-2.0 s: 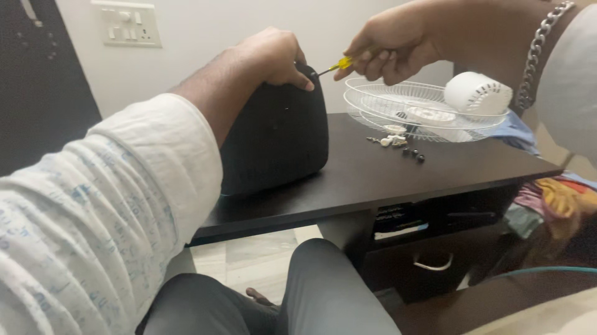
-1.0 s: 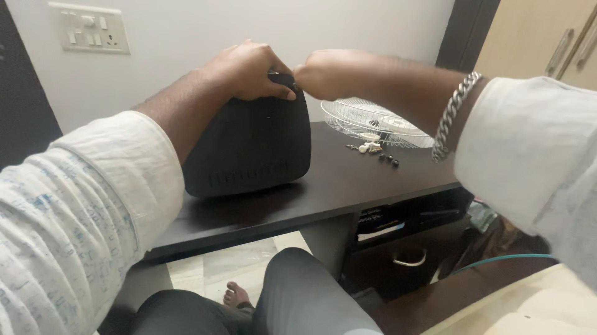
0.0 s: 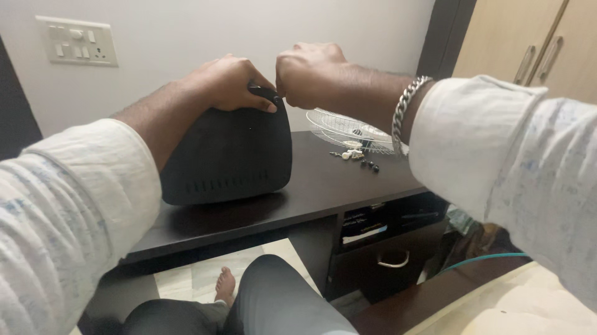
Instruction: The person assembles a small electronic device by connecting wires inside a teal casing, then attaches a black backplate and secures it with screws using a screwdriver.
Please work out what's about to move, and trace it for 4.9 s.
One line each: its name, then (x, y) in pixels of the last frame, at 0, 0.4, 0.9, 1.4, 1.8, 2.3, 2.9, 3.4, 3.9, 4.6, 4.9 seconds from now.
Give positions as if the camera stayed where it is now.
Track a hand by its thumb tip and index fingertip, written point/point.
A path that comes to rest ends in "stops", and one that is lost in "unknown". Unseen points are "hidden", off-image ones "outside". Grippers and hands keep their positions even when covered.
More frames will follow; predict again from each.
yellow-handled screwdriver: (290, 90) (290, 88) (295, 87) (272, 96) (277, 99) (279, 94) (283, 87) (280, 88) (287, 88) (277, 93) (282, 93)
black plastic fan base: (229, 146) (225, 142) (210, 137) (208, 142) (212, 145) (210, 147) (210, 143) stops
left hand: (273, 113)/(273, 94) (270, 109)/(272, 88) (257, 99)/(257, 82) (261, 103)/(254, 87) (261, 103)/(257, 89) (259, 104)/(258, 89) (257, 93)/(258, 88) (259, 94)/(259, 91) (260, 95)/(259, 89) (261, 101)/(261, 89) (259, 94)/(261, 90)
right hand: (293, 103)/(291, 98) (292, 92)/(299, 92) (285, 90)/(286, 87) (282, 97)/(282, 102) (276, 99)/(272, 113) (272, 104)/(286, 111) (287, 76)/(268, 94) (291, 96)/(278, 85) (288, 78)/(279, 97) (285, 99)/(279, 91) (284, 87)/(279, 94)

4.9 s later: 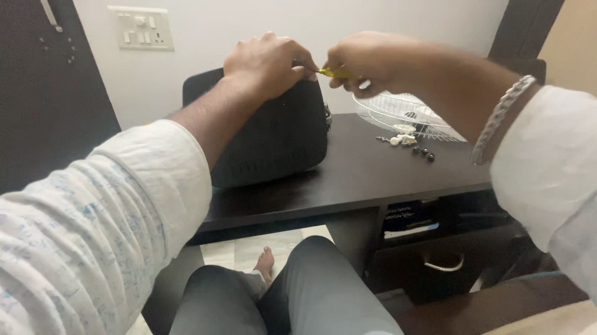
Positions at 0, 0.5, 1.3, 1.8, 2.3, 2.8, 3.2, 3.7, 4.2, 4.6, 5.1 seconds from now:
yellow-handled screwdriver: (332, 73) (331, 73) (322, 67) (327, 61) (352, 48) (335, 48) (331, 56) stops
left hand: (308, 75)/(309, 70) (308, 75)/(308, 69) (308, 79)/(307, 66) (304, 83)/(304, 60) (301, 77)/(297, 58) (299, 71)/(298, 54) (296, 86)/(295, 54) (300, 85)/(293, 54) stops
right hand: (335, 66)/(329, 74) (331, 71)/(324, 73) (330, 72)/(334, 66) (336, 67)/(330, 51) (321, 73)/(336, 66) (303, 63)/(312, 66) (305, 75)/(319, 74) (309, 70)/(326, 74) (308, 69)/(325, 76) (309, 72)/(330, 73) (312, 76)/(326, 79)

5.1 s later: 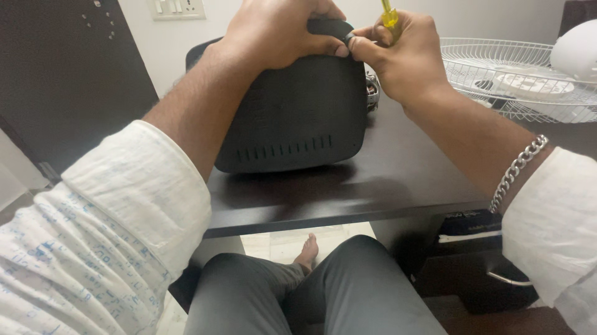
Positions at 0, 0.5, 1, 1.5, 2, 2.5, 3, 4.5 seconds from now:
yellow-handled screwdriver: (389, 17) (385, 7) outside outside (404, 7) (413, 18) (412, 14) (403, 8)
left hand: (342, 53)/(336, 15) (340, 49)/(337, 17) (352, 44)/(353, 19) (356, 44)/(353, 27) (359, 41)/(358, 23) (358, 41)/(360, 19) (355, 41)/(359, 20) (353, 39)/(361, 3)
right hand: (356, 45)/(375, 49) (355, 40)/(376, 44) (359, 34)/(373, 35) (361, 33)/(383, 37) (369, 32)/(373, 39) (370, 36)/(371, 42) (368, 33)/(388, 45) (363, 37)/(385, 42)

